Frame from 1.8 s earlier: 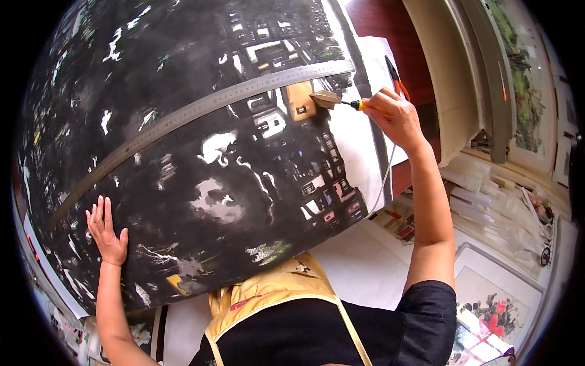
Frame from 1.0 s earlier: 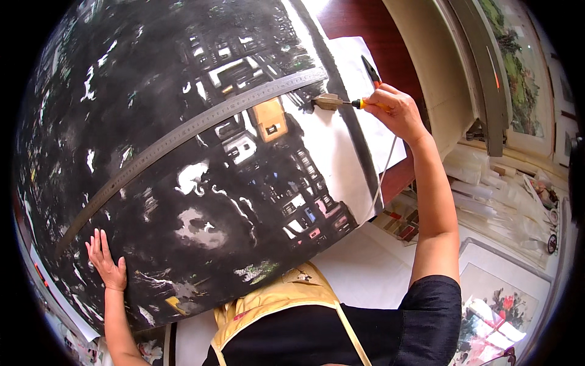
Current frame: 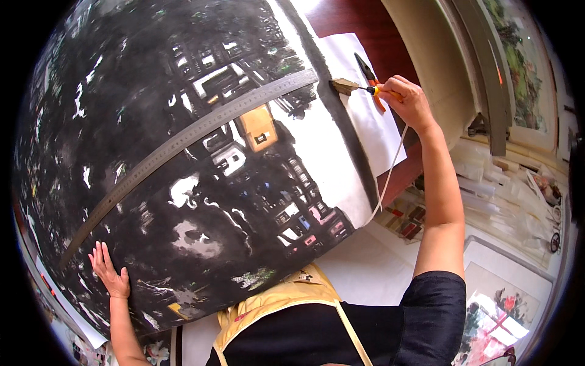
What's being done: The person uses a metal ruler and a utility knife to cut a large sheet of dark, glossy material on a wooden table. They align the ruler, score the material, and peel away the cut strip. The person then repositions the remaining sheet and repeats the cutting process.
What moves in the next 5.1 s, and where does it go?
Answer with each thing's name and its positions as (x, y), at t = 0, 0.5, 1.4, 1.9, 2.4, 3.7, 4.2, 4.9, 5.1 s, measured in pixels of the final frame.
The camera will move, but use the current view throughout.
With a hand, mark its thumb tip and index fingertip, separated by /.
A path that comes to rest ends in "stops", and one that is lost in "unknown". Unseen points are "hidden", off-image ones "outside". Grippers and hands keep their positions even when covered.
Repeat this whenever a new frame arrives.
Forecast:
small tacking iron with yellow handle: (360, 88) (464, 189) (278, 155) (267, 144) (241, 155) (149, 208) (123, 225) (118, 182) (127, 178)
right hand: (380, 93)/(383, 90) (465, 201)/(466, 200) (293, 172)/(303, 167) (284, 159)/(294, 156) (261, 168)/(271, 162) (162, 206)/(162, 199) (130, 223)/(131, 217) (127, 200)/(131, 197) (136, 198)/(141, 193)

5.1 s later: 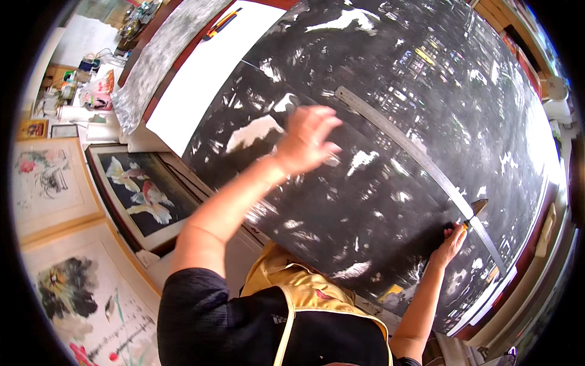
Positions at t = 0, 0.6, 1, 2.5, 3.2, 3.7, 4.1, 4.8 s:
small tacking iron with yellow handle: (472, 217) (468, 215) (467, 215) (469, 220) (478, 252) (473, 263) (467, 264) (459, 231)
left hand: (334, 147)/(338, 123) (249, 94)/(256, 75) (245, 86)/(257, 69) (282, 113)/(285, 79) (280, 106)/(288, 76) (370, 170)/(395, 148) (365, 166)/(388, 147) (334, 142)/(345, 125)
right hand: (462, 227)/(457, 223) (457, 225)/(453, 223) (457, 225)/(452, 222) (461, 231)/(456, 227) (468, 266)/(467, 259) (463, 277)/(463, 272) (462, 276)/(463, 277) (453, 243)/(449, 234)

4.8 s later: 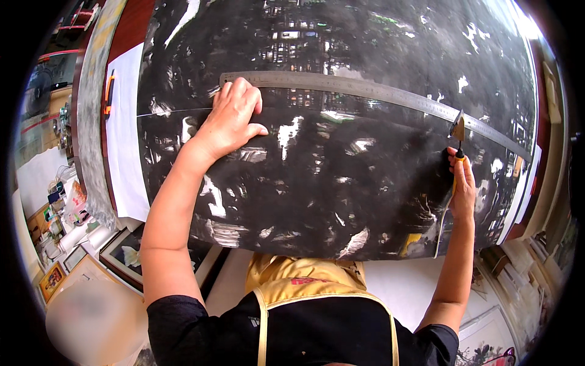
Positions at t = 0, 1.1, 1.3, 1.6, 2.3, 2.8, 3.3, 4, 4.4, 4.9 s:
small tacking iron with yellow handle: (460, 143) (458, 144) (469, 156) (467, 166) (434, 146) (436, 145) (436, 144) (408, 139) (379, 130) (356, 126)
left hand: (259, 129)/(255, 106) (290, 172)/(285, 133) (287, 171)/(283, 132) (286, 171)/(281, 130) (285, 164)/(281, 127) (255, 123)/(249, 104) (253, 123)/(244, 108) (245, 121)/(240, 106) (250, 121)/(243, 106) (251, 122)/(244, 106)
right hand: (459, 161)/(450, 150) (456, 163)/(449, 153) (466, 174)/(467, 169) (475, 180)/(480, 172) (453, 158)/(456, 150) (454, 155)/(457, 148) (456, 157)/(457, 148) (429, 151)/(432, 142) (403, 142)/(406, 133) (384, 135)/(386, 128)

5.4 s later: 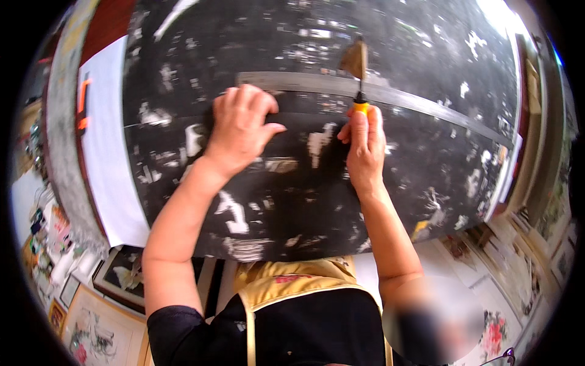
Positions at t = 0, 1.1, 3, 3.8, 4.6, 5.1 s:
small tacking iron with yellow handle: (360, 84) (361, 92) (349, 86) (352, 86) (354, 88) (384, 111)
left hand: (277, 128)/(270, 109) (157, 150)/(141, 107) (152, 139)/(138, 108) (150, 138)/(135, 108) (140, 141)/(131, 114) (132, 142)/(137, 121)
right hand: (354, 111)/(350, 115) (355, 115)/(357, 115) (345, 110)/(351, 108) (348, 111)/(353, 109) (351, 112)/(354, 112) (382, 137)/(383, 130)

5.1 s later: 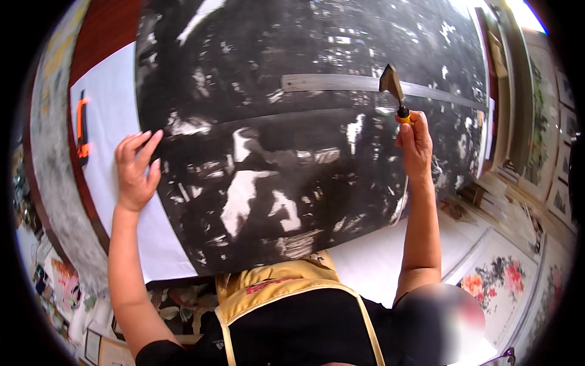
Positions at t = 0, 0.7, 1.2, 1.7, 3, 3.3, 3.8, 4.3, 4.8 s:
small tacking iron with yellow handle: (399, 101) (403, 125) (361, 121) (343, 112) (316, 87) (319, 89) (316, 87) (320, 89) (356, 134)
left hand: (152, 161)/(159, 135) (147, 161)/(154, 134) (149, 162)/(157, 134) (154, 161)/(158, 134) (157, 179)/(160, 156) (158, 183)/(161, 155) (159, 180)/(163, 154) (155, 178)/(159, 152) (150, 177)/(154, 152)
right hand: (402, 122)/(400, 116) (418, 136)/(422, 133) (383, 128)/(386, 123) (358, 123)/(363, 118) (313, 111)/(319, 110) (314, 111)/(321, 112) (313, 110)/(320, 110) (319, 112)/(325, 111) (377, 145)/(380, 135)

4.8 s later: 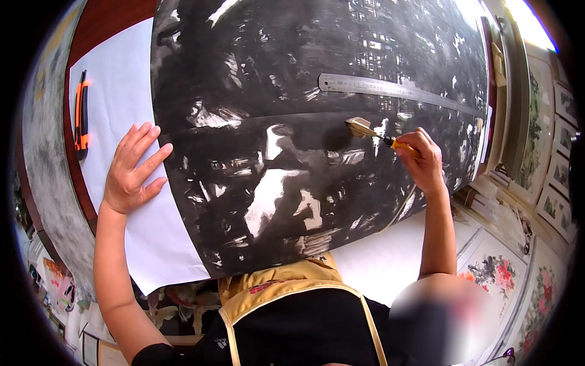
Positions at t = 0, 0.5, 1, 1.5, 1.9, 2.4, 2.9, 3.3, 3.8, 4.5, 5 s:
small tacking iron with yellow handle: (378, 135) (349, 128) (325, 124) (290, 124) (253, 126) (224, 129) (204, 132) (191, 133) (240, 133) (199, 130) (191, 132)
left hand: (161, 175)/(167, 147) (159, 176)/(167, 147) (159, 175)/(168, 147) (162, 176)/(171, 147) (164, 175)/(172, 147) (167, 175)/(173, 148) (169, 174)/(173, 145) (168, 171)/(151, 150) (159, 166)/(147, 152) (169, 174)/(169, 147) (159, 166)/(151, 146)
right hand: (397, 147)/(400, 139) (374, 136)/(377, 131) (354, 131)/(358, 125) (320, 129)/(324, 124) (284, 127)/(287, 124) (253, 129)/(257, 126) (234, 132)/(239, 129) (219, 132)/(224, 130) (269, 134)/(271, 129) (228, 131)/(230, 128) (221, 133)/(227, 130)

